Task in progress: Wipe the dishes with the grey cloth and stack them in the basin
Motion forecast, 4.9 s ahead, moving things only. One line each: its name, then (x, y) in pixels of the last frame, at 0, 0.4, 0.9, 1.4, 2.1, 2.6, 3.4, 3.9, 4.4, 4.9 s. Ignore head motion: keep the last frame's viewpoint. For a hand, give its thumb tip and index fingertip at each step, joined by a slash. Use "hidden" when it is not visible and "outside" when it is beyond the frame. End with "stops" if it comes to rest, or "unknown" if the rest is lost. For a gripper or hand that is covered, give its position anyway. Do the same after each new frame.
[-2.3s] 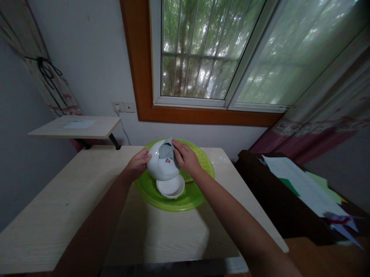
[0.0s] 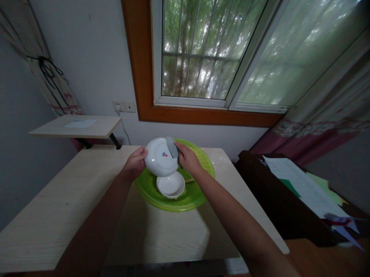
white patterned plate: (161, 157) (158, 151) (155, 150) (157, 152) (160, 153) (161, 155) (163, 156) (165, 160) (165, 161) (156, 149)
grey cloth: (172, 148) (171, 149) (165, 156) (163, 159) (154, 160) (153, 163) (157, 164) (165, 157) (175, 151) (174, 152)
left hand: (149, 151)/(150, 150) (143, 147)/(145, 147) (143, 147)/(144, 147) (146, 147)/(146, 148) (149, 149)/(149, 150) (141, 144)/(150, 149) (148, 146)/(152, 152) (158, 159)/(158, 153) (156, 160)/(157, 154) (142, 149)/(144, 145)
right hand: (180, 153)/(173, 143) (179, 155)/(171, 147) (176, 161)/(166, 153) (173, 164)/(162, 157) (164, 168)/(155, 157) (163, 170)/(153, 161) (165, 169)/(154, 164) (168, 162)/(159, 154) (182, 153)/(171, 143) (182, 152)/(172, 146)

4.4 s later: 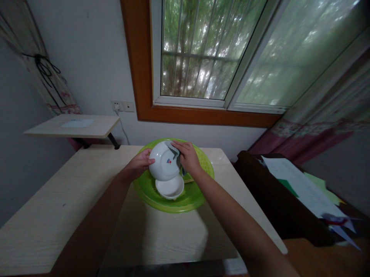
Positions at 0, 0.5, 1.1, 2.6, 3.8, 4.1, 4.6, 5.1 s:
white patterned plate: (164, 161) (155, 149) (155, 148) (154, 148) (165, 164) (165, 165) (167, 160) (169, 152)
grey cloth: (174, 152) (173, 152) (161, 165) (169, 159) (174, 153) (175, 155) (181, 154) (184, 150)
left hand: (155, 160)/(156, 155) (141, 149)/(143, 145) (143, 149)/(144, 144) (140, 148)/(142, 144) (155, 157)/(159, 153) (156, 155)/(159, 152) (155, 151)/(155, 149) (161, 158)/(155, 152)
right hand: (181, 153)/(171, 143) (181, 152)/(171, 146) (168, 166)/(158, 162) (173, 158)/(168, 154) (179, 150)/(173, 146) (177, 150)/(173, 146) (182, 148)/(184, 144) (187, 143)/(189, 141)

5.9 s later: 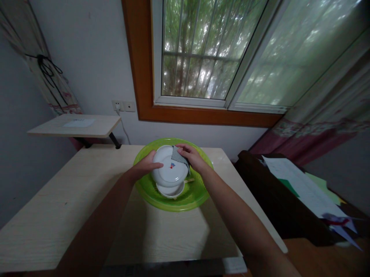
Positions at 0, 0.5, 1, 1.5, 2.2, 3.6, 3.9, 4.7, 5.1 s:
white patterned plate: (170, 165) (172, 157) (167, 161) (168, 165) (165, 167) (161, 159) (163, 162) stops
grey cloth: (179, 156) (185, 151) (181, 155) (179, 156) (164, 157) (176, 158) (175, 156) (168, 156) (170, 156)
left hand: (163, 165)/(160, 157) (163, 161)/(159, 154) (161, 161)/(160, 147) (163, 164)/(163, 151) (162, 164)/(162, 152) (156, 157)/(152, 148) (159, 160)/(155, 150) stops
right hand: (178, 151)/(176, 147) (186, 143)/(186, 140) (181, 147)/(179, 145) (178, 150)/(175, 146) (169, 160)/(160, 152) (177, 153)/(175, 147) (177, 152)/(172, 146) (173, 158)/(164, 149) (175, 156)/(168, 147)

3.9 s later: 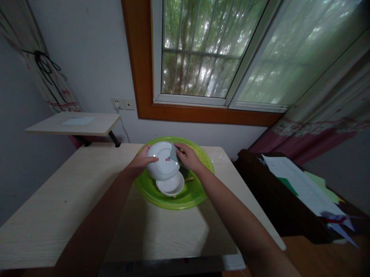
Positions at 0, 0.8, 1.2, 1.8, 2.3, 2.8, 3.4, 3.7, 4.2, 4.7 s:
white patterned plate: (163, 161) (163, 163) (162, 161) (163, 165) (162, 161) (163, 166) (163, 160) (162, 159) (165, 152) (168, 148)
grey cloth: (175, 155) (168, 155) (170, 154) (163, 155) (171, 155) (164, 156) (175, 153) (179, 156) (180, 154) (181, 152)
left hand: (159, 158)/(155, 149) (161, 160)/(159, 150) (160, 158)/(157, 148) (160, 161)/(160, 151) (159, 158)/(156, 148) (161, 161)/(160, 152) (156, 158)/(156, 147) (153, 156)/(154, 146) (152, 151)/(149, 144) (152, 146)/(152, 144)
right hand: (177, 151)/(172, 145) (173, 156)/(164, 147) (176, 154)/(168, 145) (169, 163)/(158, 155) (176, 152)/(170, 144) (170, 163)/(159, 154) (177, 147)/(173, 142) (178, 147)/(175, 147) (182, 145)/(181, 146) (184, 143)/(183, 144)

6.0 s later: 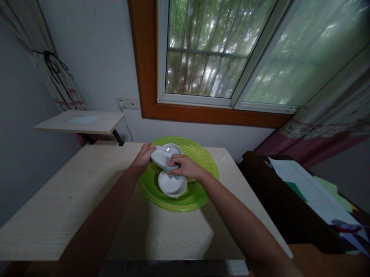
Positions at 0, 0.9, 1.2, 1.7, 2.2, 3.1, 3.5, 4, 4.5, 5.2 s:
white patterned plate: (162, 159) (164, 158) (165, 158) (162, 162) (164, 159) (162, 152) (158, 148) stops
grey cloth: (172, 168) (170, 163) (165, 177) (171, 167) (154, 167) (188, 192) stops
stack of small white bowls: hidden hidden hidden hidden hidden hidden (176, 159) (177, 160) (182, 161) (190, 163)
left hand: (156, 147)/(153, 143) (156, 150)/(159, 145) (157, 148)/(158, 145) (157, 148)/(159, 146) (158, 149)/(159, 146) (149, 142)/(150, 140) (144, 141)/(144, 139) stops
right hand: (168, 174)/(170, 170) (168, 162)/(170, 158) (158, 167)/(154, 167) (172, 156)/(169, 153) (168, 176)/(156, 170) (194, 185)/(193, 185) (185, 160)/(187, 159) (178, 162)/(176, 163) unknown

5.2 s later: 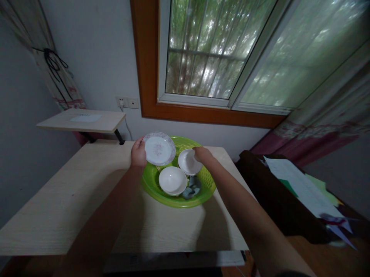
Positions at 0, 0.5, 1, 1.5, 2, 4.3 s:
white patterned plate: (158, 148) (159, 151) (161, 154) (169, 156) (168, 159) hidden
stack of small white bowls: (190, 162) (192, 167) (192, 168) (192, 168) (192, 170) (191, 162)
left hand: (145, 140)/(145, 137) (149, 141)/(150, 136) (159, 141)/(163, 138) (169, 142)/(174, 140) (164, 146)/(171, 144) unknown
right hand: (195, 154)/(193, 150) (194, 158)/(188, 154) (192, 161)/(186, 159) (191, 162)/(186, 159) (191, 166)/(189, 160) (193, 156)/(191, 155)

